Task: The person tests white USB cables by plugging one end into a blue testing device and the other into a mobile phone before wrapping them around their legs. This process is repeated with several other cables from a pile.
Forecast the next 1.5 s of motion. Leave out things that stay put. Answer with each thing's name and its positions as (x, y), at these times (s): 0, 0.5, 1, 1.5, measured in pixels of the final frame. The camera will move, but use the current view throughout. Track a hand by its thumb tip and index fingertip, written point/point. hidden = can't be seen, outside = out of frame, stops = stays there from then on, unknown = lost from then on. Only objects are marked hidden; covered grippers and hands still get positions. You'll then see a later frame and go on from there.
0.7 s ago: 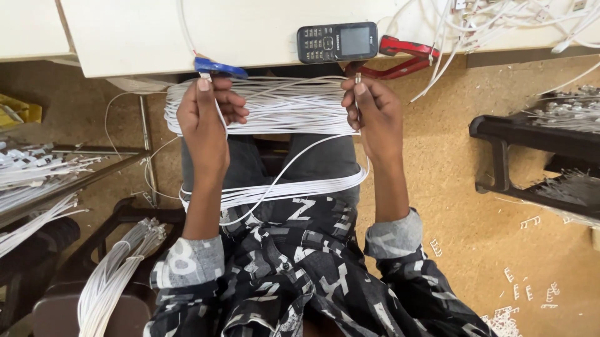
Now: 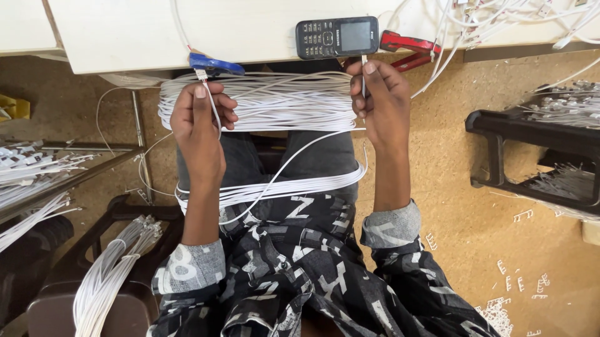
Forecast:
white USB cable: (270, 184) (265, 188) (262, 193) (257, 194)
left hand: (198, 88)/(218, 89) (200, 102)/(210, 95) (175, 119)/(185, 112) (188, 115)/(196, 105)
right hand: (371, 64)/(354, 70) (365, 60)/(350, 68) (388, 80)/(370, 82) (373, 85)/(364, 84)

